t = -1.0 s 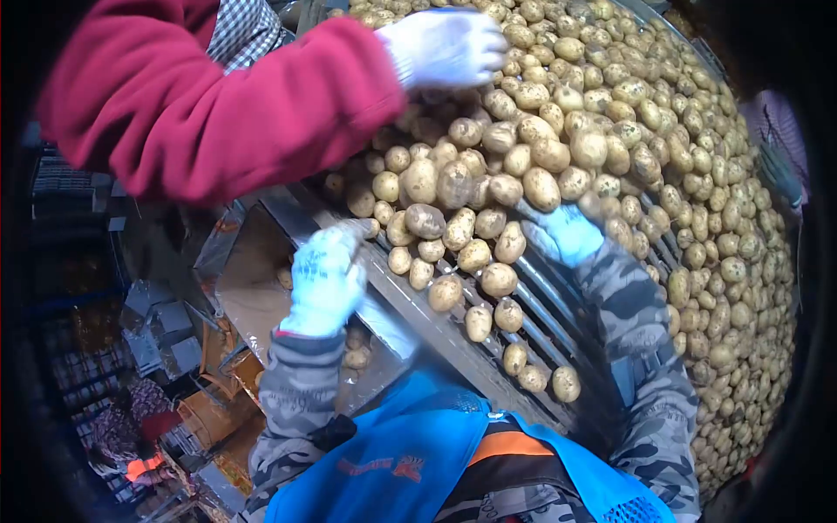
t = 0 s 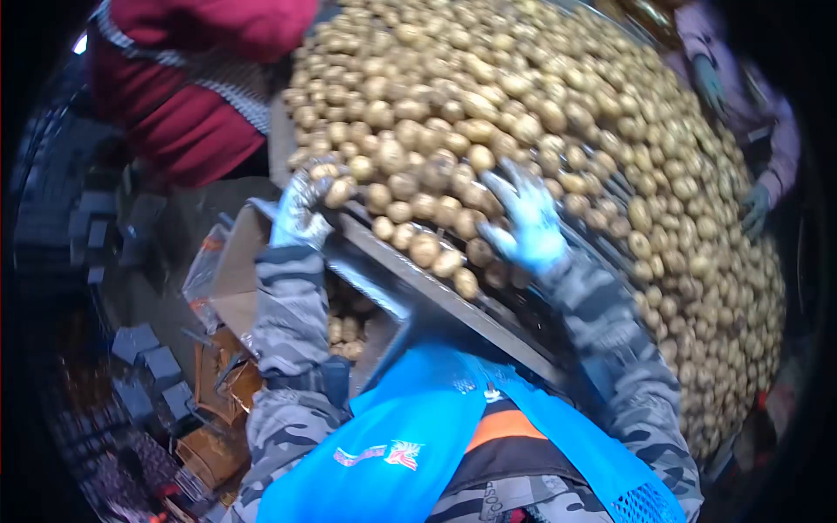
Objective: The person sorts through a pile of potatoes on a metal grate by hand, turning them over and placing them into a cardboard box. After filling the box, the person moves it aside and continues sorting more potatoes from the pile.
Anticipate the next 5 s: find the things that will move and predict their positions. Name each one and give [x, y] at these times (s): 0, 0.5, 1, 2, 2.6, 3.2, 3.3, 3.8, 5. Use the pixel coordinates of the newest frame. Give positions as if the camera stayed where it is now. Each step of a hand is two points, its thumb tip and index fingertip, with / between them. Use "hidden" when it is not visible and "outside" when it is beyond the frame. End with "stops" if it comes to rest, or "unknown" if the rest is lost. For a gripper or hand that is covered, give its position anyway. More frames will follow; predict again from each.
handful of yellow potatoes: [335, 184] [295, 303] [301, 334] hidden hidden hidden hidden hidden hidden
cluster of yellow potatoes: hidden hidden [390, 208] hidden [614, 94] [580, 109] stops
left hand: [322, 180]/[325, 158] [260, 301]/[268, 280] [219, 297]/[192, 291] [439, 255]/[448, 234] [443, 251]/[448, 232] [440, 250]/[443, 232] [440, 249]/[443, 231] [437, 246]/[441, 228] [579, 249]/[582, 245]
right hand: [485, 229]/[488, 178] [424, 308]/[403, 256] [427, 342]/[403, 308] [685, 235]/[673, 222] [640, 95]/[638, 95] [609, 184]/[617, 159] [662, 171]/[670, 160] [552, 242]/[571, 199] [591, 212]/[589, 207]

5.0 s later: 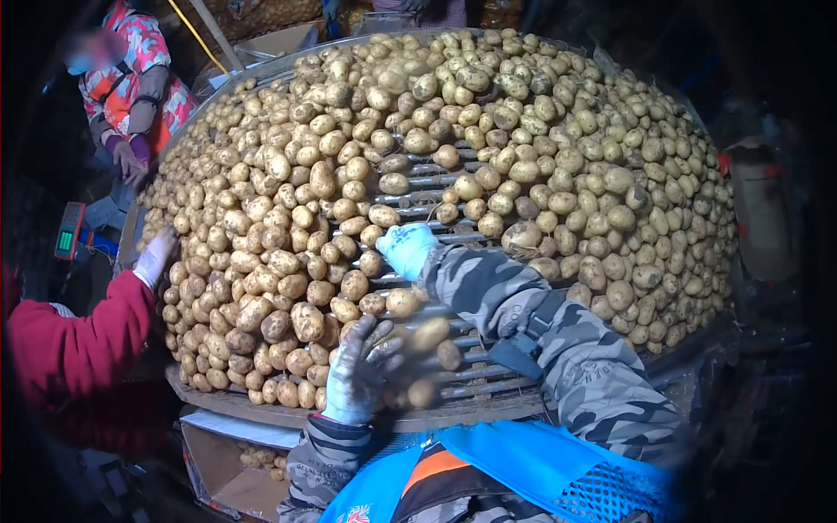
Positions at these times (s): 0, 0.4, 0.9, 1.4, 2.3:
left hand: [348, 342]/[370, 319] [369, 362]/[379, 341] [362, 379]/[374, 358] [359, 407]/[351, 385] [321, 412]/[341, 386]
right hand: [391, 258]/[389, 252] [441, 237]/[444, 198] [415, 217]/[400, 191] [423, 205]/[404, 189] [315, 209]/[310, 203]

